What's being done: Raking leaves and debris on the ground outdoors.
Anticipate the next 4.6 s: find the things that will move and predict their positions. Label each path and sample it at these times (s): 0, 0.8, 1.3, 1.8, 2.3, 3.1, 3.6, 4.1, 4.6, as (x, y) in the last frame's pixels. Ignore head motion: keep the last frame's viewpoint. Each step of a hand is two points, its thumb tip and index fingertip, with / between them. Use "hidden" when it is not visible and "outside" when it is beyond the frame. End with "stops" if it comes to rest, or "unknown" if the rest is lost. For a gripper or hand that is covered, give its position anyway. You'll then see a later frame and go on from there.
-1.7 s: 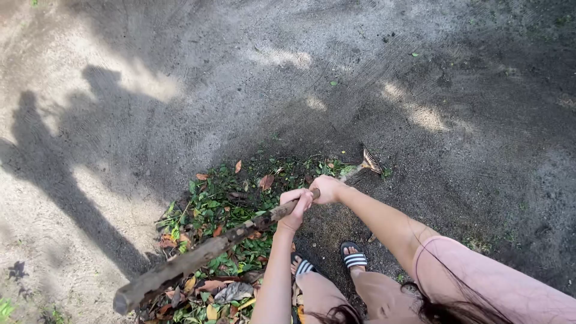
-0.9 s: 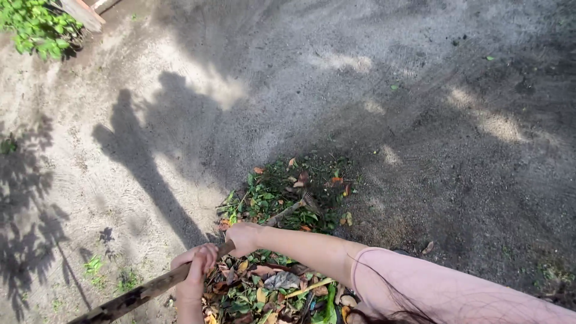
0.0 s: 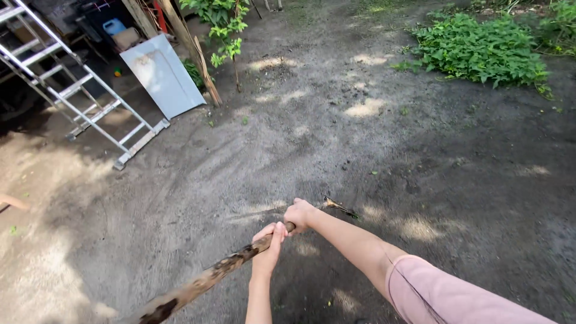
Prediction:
rake with long wooden handle: (256, 248) (295, 165) (308, 234) outside outside outside outside outside outside
left hand: (280, 223)/(283, 238) (307, 158)/(299, 164) (290, 209)/(298, 203) (286, 323)/outside outside outside outside outside outside
right hand: (294, 236)/(299, 228) (307, 161)/(297, 162) (298, 202)/(300, 203) outside outside outside outside outside outside

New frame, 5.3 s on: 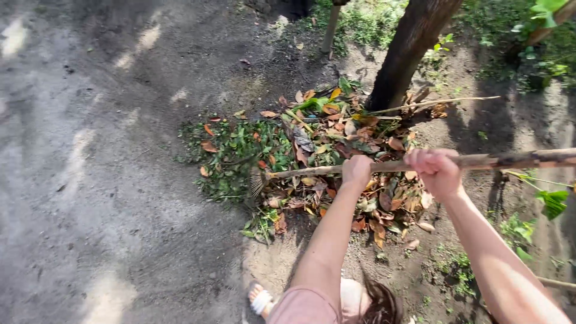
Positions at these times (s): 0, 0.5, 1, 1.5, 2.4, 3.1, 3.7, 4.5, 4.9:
rake with long wooden handle: (392, 167) (324, 174) outside (176, 319) outside outside outside outside outside
left hand: (364, 169)/(369, 171) (290, 209)/(287, 196) (155, 323)/(121, 317) (186, 289)/(205, 298) outside outside outside outside outside
right hand: (428, 156)/(438, 172) (285, 193)/(284, 197) outside/(140, 318) (193, 289)/(182, 287) outside outside outside outside outside

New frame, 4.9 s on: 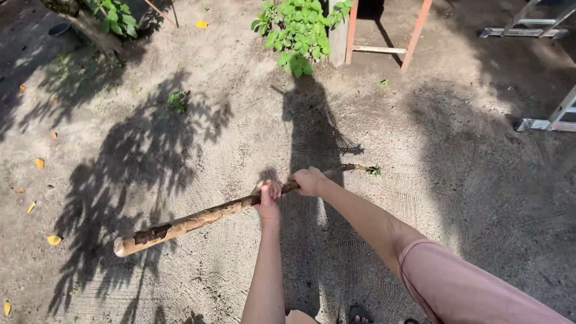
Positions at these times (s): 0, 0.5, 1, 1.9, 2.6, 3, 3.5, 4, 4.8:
rake with long wooden handle: (252, 201) (151, 200) (64, 214) outside outside outside outside outside outside
left hand: (268, 182)/(269, 195) (162, 175)/(163, 185) (64, 182)/(72, 193) outside outside outside outside outside outside
right hand: (296, 191)/(293, 185) (200, 177)/(196, 177) (112, 180)/(112, 182) (12, 129)/(13, 128) outside outside outside outside outside

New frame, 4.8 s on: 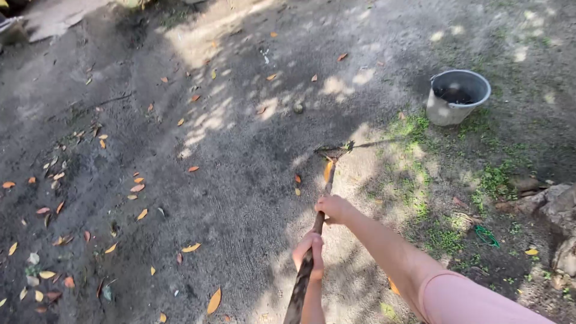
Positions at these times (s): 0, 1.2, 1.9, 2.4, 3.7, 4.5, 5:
rake with long wooden handle: (317, 227) (281, 247) (284, 257) outside (372, 246) (398, 213) (390, 177)
left hand: (318, 237)/(319, 240) (284, 264)/(284, 273) (282, 242)/(290, 249) outside (389, 249)/(379, 269) (412, 218)/(409, 224) (421, 152)/(414, 173)
right hand: (329, 223)/(321, 216) (283, 244)/(287, 244) (299, 235)/(300, 230) (319, 305)/(325, 305) (378, 250)/(383, 256) (397, 217)/(401, 214) (403, 183)/(409, 184)

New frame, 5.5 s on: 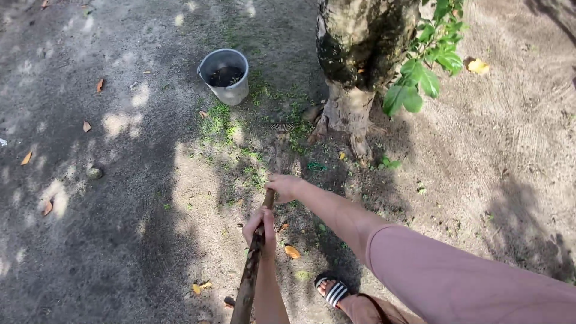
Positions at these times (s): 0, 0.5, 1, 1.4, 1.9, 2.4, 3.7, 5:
rake with long wooden handle: (264, 216) outside (285, 241) (274, 251) (309, 241) outside outside (24, 270)
left hand: (266, 210)/(270, 217) outside (297, 252)/(298, 261) (277, 269)/(276, 278) (320, 252)/(319, 263) outside outside outside
right hand: (275, 204)/(268, 191) (245, 310)/(252, 308) (289, 219)/(293, 212) (281, 242)/(282, 239) (319, 228)/(325, 226) outside outside (75, 248)/(79, 242)

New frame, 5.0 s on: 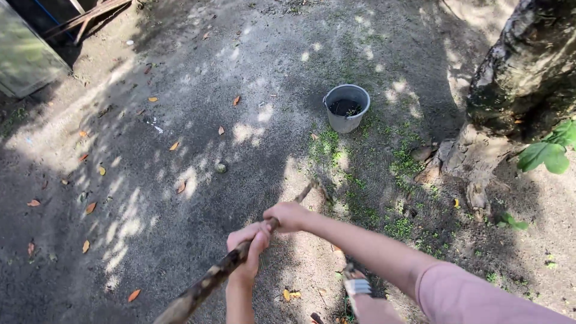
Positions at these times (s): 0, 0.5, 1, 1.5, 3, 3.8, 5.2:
rake with long wooden handle: (256, 236) (268, 167) (194, 115) (206, 113) (193, 35) outside outside
left hand: (264, 233)/(262, 246) (270, 157)/(268, 159) (174, 96)/(175, 108) (205, 94)/(204, 98) (177, 20)/(175, 26) outside outside
right hand: (271, 229)/(274, 225) (279, 162)/(280, 160) (214, 127)/(218, 128) (226, 119)/(230, 117) (200, 45)/(203, 46) outside outside

